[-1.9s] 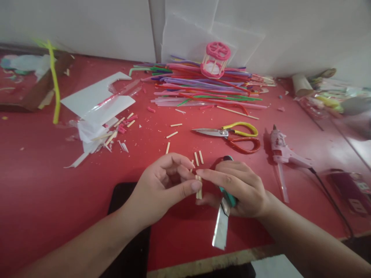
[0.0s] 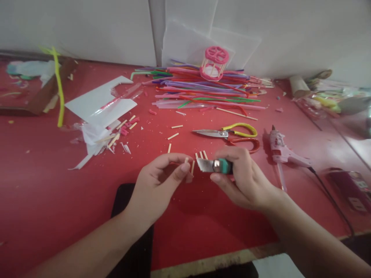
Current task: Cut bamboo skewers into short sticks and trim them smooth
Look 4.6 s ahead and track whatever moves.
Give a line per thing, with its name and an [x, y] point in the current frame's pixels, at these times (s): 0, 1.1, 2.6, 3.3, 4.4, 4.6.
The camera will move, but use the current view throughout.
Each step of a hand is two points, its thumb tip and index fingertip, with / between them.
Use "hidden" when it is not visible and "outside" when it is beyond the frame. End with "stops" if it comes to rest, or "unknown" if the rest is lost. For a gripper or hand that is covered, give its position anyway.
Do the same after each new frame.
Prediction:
green and black utility knife: [220, 166] [210, 182] [212, 183] [211, 185] [213, 190] [213, 190]
short bamboo stick: [187, 161] [197, 176] [194, 177] [196, 180] [198, 188] [196, 186]
left hand: [188, 165]/[188, 162] [175, 188]/[199, 180] [183, 182]/[198, 186] [178, 186]/[197, 181] [189, 183]/[200, 197] [186, 187]/[200, 200]
right hand: [213, 176]/[213, 157] [206, 189]/[207, 187] [209, 191]/[207, 188] [208, 193]/[207, 189] [210, 201]/[206, 197] [213, 188]/[211, 186]

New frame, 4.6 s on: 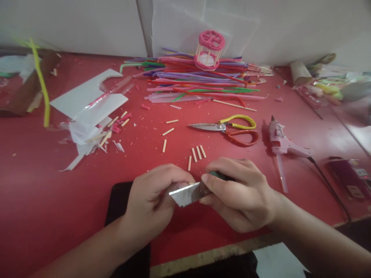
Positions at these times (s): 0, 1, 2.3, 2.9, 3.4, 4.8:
green and black utility knife: [209, 186] [205, 181] [207, 185] [206, 185] [236, 147] [217, 197]
short bamboo stick: [191, 184] [189, 175] [192, 178] [192, 181] [186, 179] [192, 170]
left hand: [180, 185]/[195, 198] [177, 179]/[188, 178] [182, 178]/[194, 184] [179, 185]/[196, 188] [183, 177]/[192, 184] [187, 166]/[182, 163]
right hand: [209, 185]/[206, 183] [201, 191]/[200, 187] [203, 195]/[203, 187] [204, 196]/[203, 191] [227, 153]/[228, 152] [201, 178]/[204, 189]

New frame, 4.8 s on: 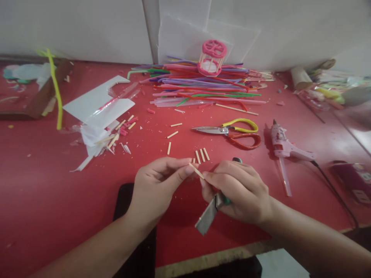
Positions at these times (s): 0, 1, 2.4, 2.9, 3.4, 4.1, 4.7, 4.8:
green and black utility knife: [222, 198] [212, 181] [213, 185] [215, 189] [241, 151] [212, 184] [214, 189] [214, 189]
short bamboo stick: [197, 171] [195, 170] [198, 179] [197, 184] [191, 183] [193, 179] [195, 184] [195, 185]
left hand: [192, 167]/[188, 165] [190, 176]/[199, 175] [188, 182]/[200, 190] [184, 185]/[199, 197] [184, 181]/[198, 194] [178, 186]/[197, 186] [187, 184]/[195, 196] [188, 184]/[195, 198]
right hand: [206, 179]/[209, 189] [205, 189]/[206, 181] [208, 194]/[210, 190] [208, 197]/[212, 194] [230, 152]/[236, 151] [206, 195]/[209, 190] [205, 203]/[209, 197] [206, 202]/[210, 196]

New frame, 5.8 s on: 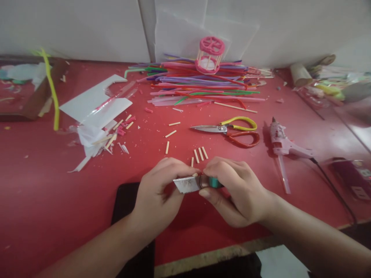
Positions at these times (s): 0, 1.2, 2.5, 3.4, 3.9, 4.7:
green and black utility knife: [211, 181] [218, 164] [227, 191] [232, 185] [236, 192] [237, 203]
short bamboo stick: [195, 175] [194, 179] [196, 176] [204, 168] [204, 170] [205, 186]
short bamboo stick: [168, 148] [168, 148] [168, 148] [166, 147] [175, 156] [202, 186]
left hand: [187, 180]/[199, 178] [191, 177]/[198, 182] [195, 172]/[197, 172] [168, 150]/[163, 147] [183, 153]/[187, 156] [206, 180]/[206, 184]
right hand: [203, 192]/[208, 188] [211, 171]/[214, 169] [202, 189]/[198, 165] [206, 175]/[205, 156] [205, 178]/[202, 157] [206, 195]/[201, 170]

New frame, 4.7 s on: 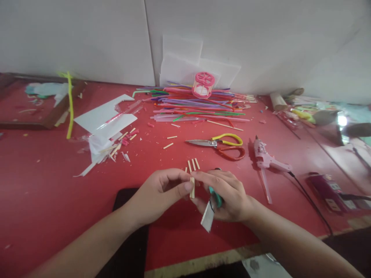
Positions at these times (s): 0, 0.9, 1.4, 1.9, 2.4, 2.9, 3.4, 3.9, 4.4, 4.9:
green and black utility knife: [214, 198] [207, 196] [208, 198] [207, 196] [207, 185] [214, 159] [216, 163] stops
short bamboo stick: [194, 188] [192, 195] [194, 198] [193, 197] [187, 184] [178, 170] [177, 170] [176, 175] stops
short bamboo stick: [191, 188] [188, 195] [189, 196] [188, 195] [183, 183] [183, 183] [183, 183] [183, 182] [184, 187] [185, 188]
short bamboo stick: [186, 170] [186, 170] [186, 170] [186, 170] [186, 170] [186, 170] [185, 173] [185, 183] [185, 186] [187, 188]
left hand: [196, 185]/[196, 188] [195, 193]/[191, 202] [196, 195]/[193, 203] [194, 196]/[192, 202] [187, 181]/[186, 186] [177, 173]/[177, 174] [175, 172]/[177, 166] [189, 180]/[186, 187] [189, 186]/[184, 176] [190, 189]/[183, 179]
right hand: [196, 198]/[192, 176] [191, 207]/[189, 182] [192, 205]/[192, 186] [192, 202]/[192, 185] [193, 206]/[195, 172] [215, 162]/[210, 155] [184, 181]/[187, 169] [181, 199]/[187, 177] [180, 204]/[184, 179] [183, 202]/[185, 179]

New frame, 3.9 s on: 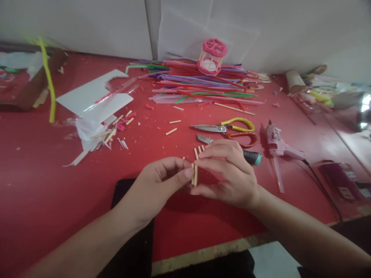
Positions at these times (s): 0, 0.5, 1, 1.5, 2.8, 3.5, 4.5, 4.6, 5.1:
short bamboo stick: [192, 174] [194, 179] [195, 180] [197, 183] [199, 186] [177, 158] [174, 151] [157, 139] hidden
short bamboo stick: [196, 175] [196, 179] [198, 181] [199, 183] [202, 187] [191, 160] stops
left hand: [198, 170]/[194, 178] [198, 177]/[191, 166] [199, 180]/[190, 169] [200, 183]/[185, 176] [195, 171]/[189, 166] [181, 154]/[174, 151] [178, 162]/[176, 144] [158, 148]/[161, 136] [159, 151]/[159, 138]
right hand: [189, 192]/[196, 167] [188, 198]/[194, 170] [191, 195]/[194, 169] [190, 199]/[193, 173] [193, 200]/[196, 176] [191, 168]/[191, 155] [215, 159]/[200, 154] [216, 156]/[203, 150] [226, 148]/[217, 144]

